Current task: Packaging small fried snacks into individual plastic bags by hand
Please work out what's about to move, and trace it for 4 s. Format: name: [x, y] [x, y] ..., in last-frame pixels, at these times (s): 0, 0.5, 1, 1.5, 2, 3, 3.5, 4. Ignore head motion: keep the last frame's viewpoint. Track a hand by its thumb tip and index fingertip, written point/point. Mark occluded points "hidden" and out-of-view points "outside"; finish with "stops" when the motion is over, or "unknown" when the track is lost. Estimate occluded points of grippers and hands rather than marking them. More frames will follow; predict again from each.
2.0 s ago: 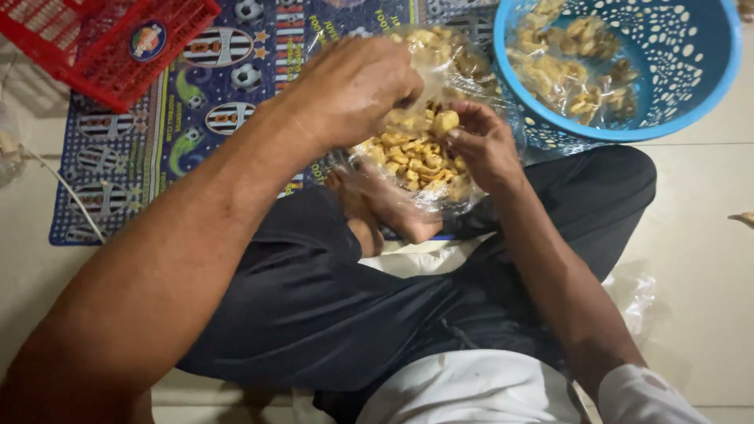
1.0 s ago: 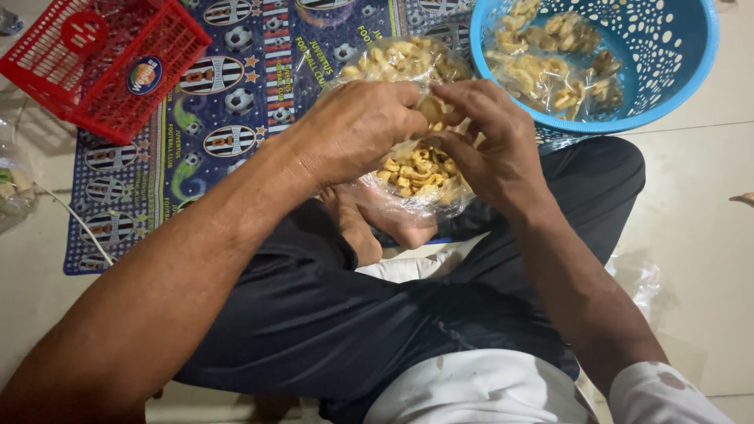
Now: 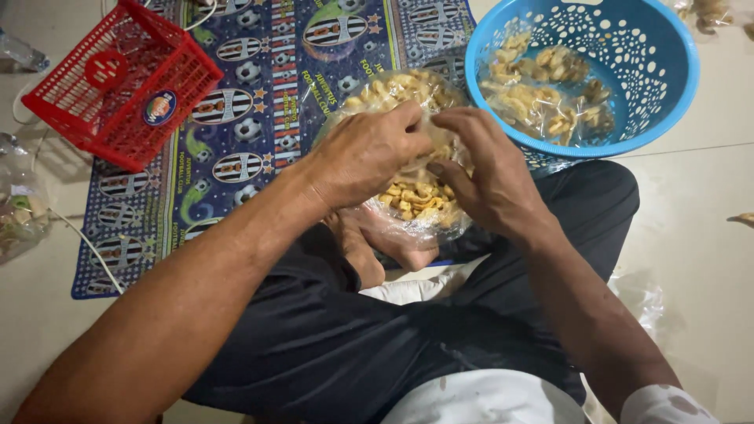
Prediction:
small clear plastic bag: [422, 151] [405, 179] [404, 183] [412, 185] [410, 183] [493, 121] [407, 241] [404, 230]
left hand: [421, 157]/[414, 158] [420, 162]/[413, 154] [429, 152]/[426, 149] [430, 147]/[429, 152] [436, 148]/[426, 144] [397, 292]/[325, 163] [416, 254]/[400, 232] [391, 254]/[373, 230]
right hand: [432, 162]/[430, 124] [414, 188]/[418, 158] [399, 193]/[399, 162] [413, 189]/[405, 174] [415, 178]/[413, 172] [507, 143]/[518, 145] [424, 247]/[420, 238] [507, 200]/[510, 207]

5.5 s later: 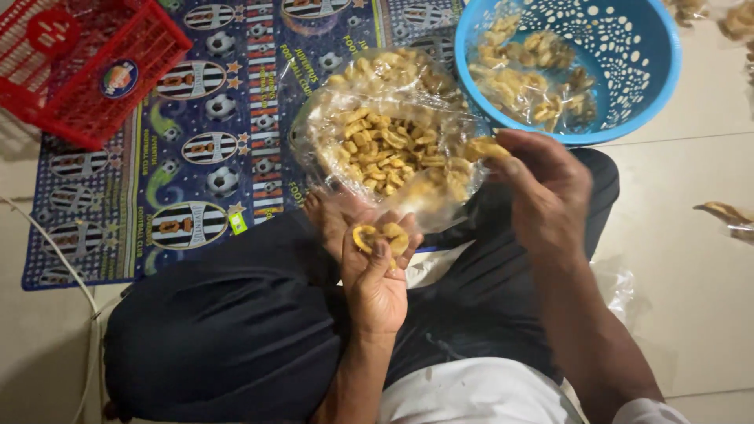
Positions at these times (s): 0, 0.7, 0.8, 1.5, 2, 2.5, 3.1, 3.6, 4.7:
small clear plastic bag: [406, 218] [414, 229] [413, 230] [409, 233] [403, 237] [403, 232] [405, 236] [397, 227] [372, 233]
flat golden fried snack piece: [485, 150] [450, 205] [447, 206] [420, 224] [403, 232] [406, 228] [403, 231] [383, 230] hidden
left hand: [385, 241]/[368, 215] [396, 250]/[384, 216] [396, 251]/[383, 215] [409, 256]/[386, 215] [403, 255]/[381, 214] [400, 247]/[380, 215] [395, 246]/[387, 222] [378, 245]/[367, 220] [351, 246]/[352, 223]
right hand: [500, 164]/[508, 136] [469, 213]/[480, 206] [466, 215]/[475, 209] [435, 231]/[443, 226] [439, 245]/[420, 224] [444, 253]/[424, 237] [453, 265]/[431, 252] [445, 253]/[450, 241] [414, 181]/[418, 178]

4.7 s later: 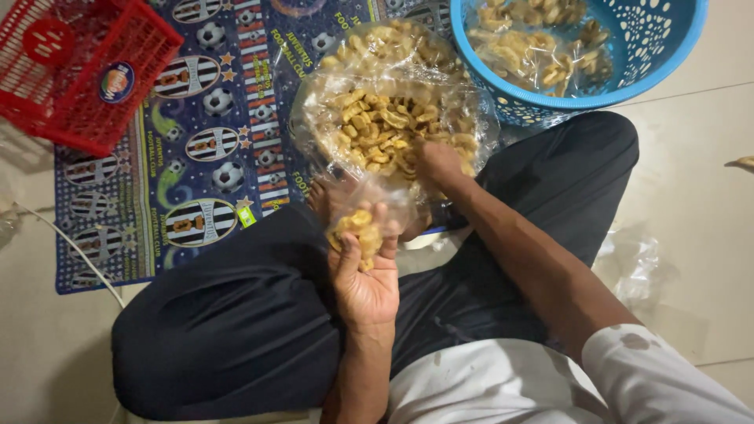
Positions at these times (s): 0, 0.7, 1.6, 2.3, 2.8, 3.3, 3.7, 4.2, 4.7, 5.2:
small clear plastic bag: [369, 221] [371, 219] [394, 220] [397, 224] [397, 220] [408, 218] [415, 215] [420, 221] [417, 221] [407, 210]
curled fried snack piece: hidden [430, 147] [443, 200] [417, 223] [419, 217] hidden hidden hidden hidden hidden
left hand: [348, 236]/[348, 213] [353, 233]/[346, 210] [374, 243]/[359, 210] [378, 243]/[366, 212] [385, 243]/[369, 214] [396, 240]/[381, 208] [397, 238]/[377, 214] [399, 247]/[383, 221] [396, 247]/[384, 218] [373, 233]/[369, 211]
right hand: [416, 162]/[420, 158] [435, 150]/[433, 131] [453, 211]/[449, 176] [443, 287]/[418, 218] [434, 238]/[431, 201] [451, 213]/[439, 212] [449, 215]/[450, 195] [461, 212]/[449, 218] [452, 202]/[456, 196] [455, 180]/[455, 176]

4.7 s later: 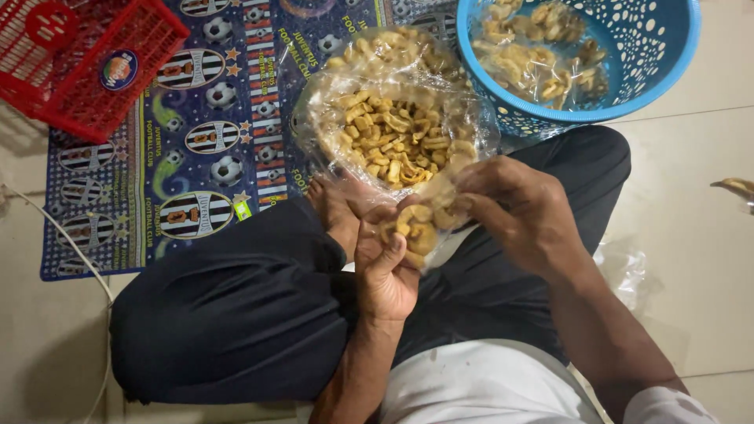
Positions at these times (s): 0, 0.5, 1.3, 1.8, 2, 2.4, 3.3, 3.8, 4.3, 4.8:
small clear plastic bag: [424, 217] [414, 206] [375, 212] [400, 210] [410, 212] [415, 221] [414, 227] [408, 225] [406, 224] [427, 218]
long fried snack piece: hidden hidden hidden [438, 145] [494, 164] [481, 192] [441, 220] [420, 218] [412, 213] [428, 210]
left hand: [402, 241]/[391, 214] [379, 227]/[374, 206] [345, 227]/[346, 213] [356, 228]/[358, 211] [363, 228]/[369, 211] [368, 229]/[383, 209] [384, 242]/[378, 214] [406, 242]/[374, 212] [402, 236]/[379, 212] [402, 241]/[394, 212]
right hand: [459, 199]/[463, 194] [465, 177]/[465, 173] [394, 183]/[398, 174] [451, 145]/[453, 125] [528, 165]/[525, 140] [514, 193]/[516, 166] [470, 222]/[473, 200] [450, 224]/[463, 218] [473, 255]/[439, 213] [472, 216]/[456, 210]

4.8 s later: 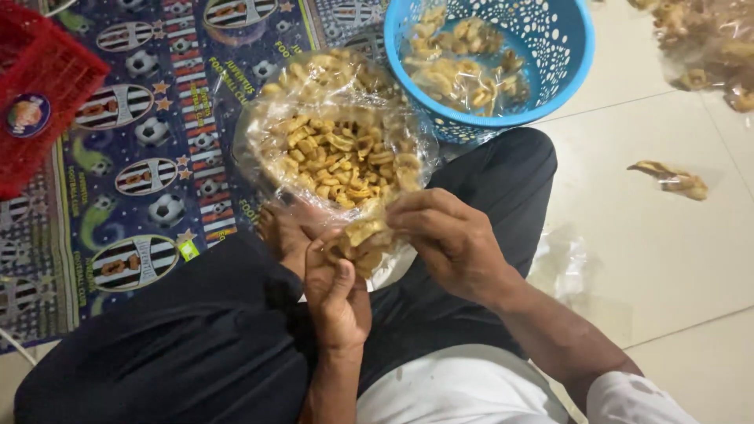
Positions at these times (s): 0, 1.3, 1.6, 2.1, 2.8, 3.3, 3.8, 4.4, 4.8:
small clear plastic bag: [368, 236] [498, 49] [491, 41] [501, 61] stops
small clear plastic bag: hidden hidden hidden hidden hidden hidden hidden [433, 246] [399, 234]
bunch of empty clear plastic bags: [563, 265] hidden hidden hidden [566, 272] [553, 265] [589, 214] [469, 262] [464, 248]
left hand: [346, 262]/[337, 234] [283, 164]/[280, 133] [300, 192]/[292, 177] [313, 165]/[320, 138] [334, 181]/[332, 135] [321, 190]/[308, 165] [371, 189]/[377, 141] [416, 208]/[424, 186] [407, 182]/[416, 180]
right hand: [406, 230]/[390, 226] [532, 61]/[534, 49] [515, 55]/[517, 49] [522, 55]/[537, 41] [534, 214]/[538, 213] [555, 240]/[559, 230] [600, 193]/[607, 177] [500, 206]/[493, 183] [469, 244]/[455, 185]

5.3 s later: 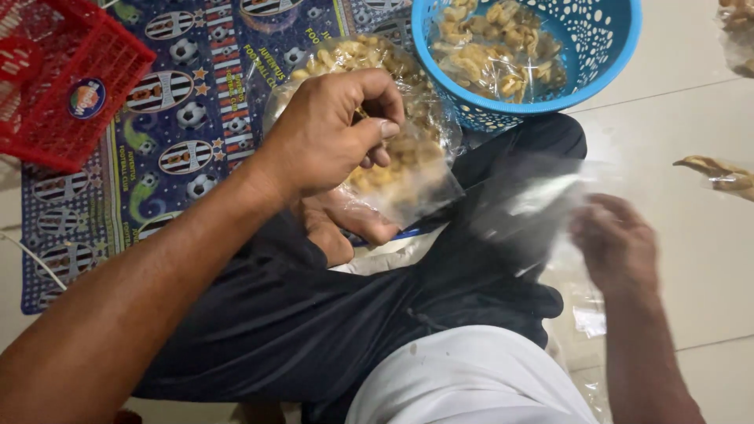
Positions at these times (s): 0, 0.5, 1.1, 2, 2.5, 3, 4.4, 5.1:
small clear plastic bag: [406, 177] [411, 180] [390, 184] [431, 201] [424, 237] [428, 251] [424, 207] [433, 207]
bunch of empty clear plastic bags: [536, 210] [591, 256] stops
left hand: [392, 126]/[395, 128] [392, 118]/[392, 117] [381, 132]/[376, 128] [407, 185]/[418, 161] [438, 197]/[460, 193] [442, 198]/[434, 197] [396, 216]/[409, 194] [393, 181]/[435, 186]
right hand: [593, 213]/[591, 198] [618, 254]/[663, 261] [442, 216]/[430, 200] [479, 159]/[467, 180] [460, 208]/[466, 210] [457, 217]/[458, 213] [426, 218]/[430, 190] [437, 214]/[437, 209]

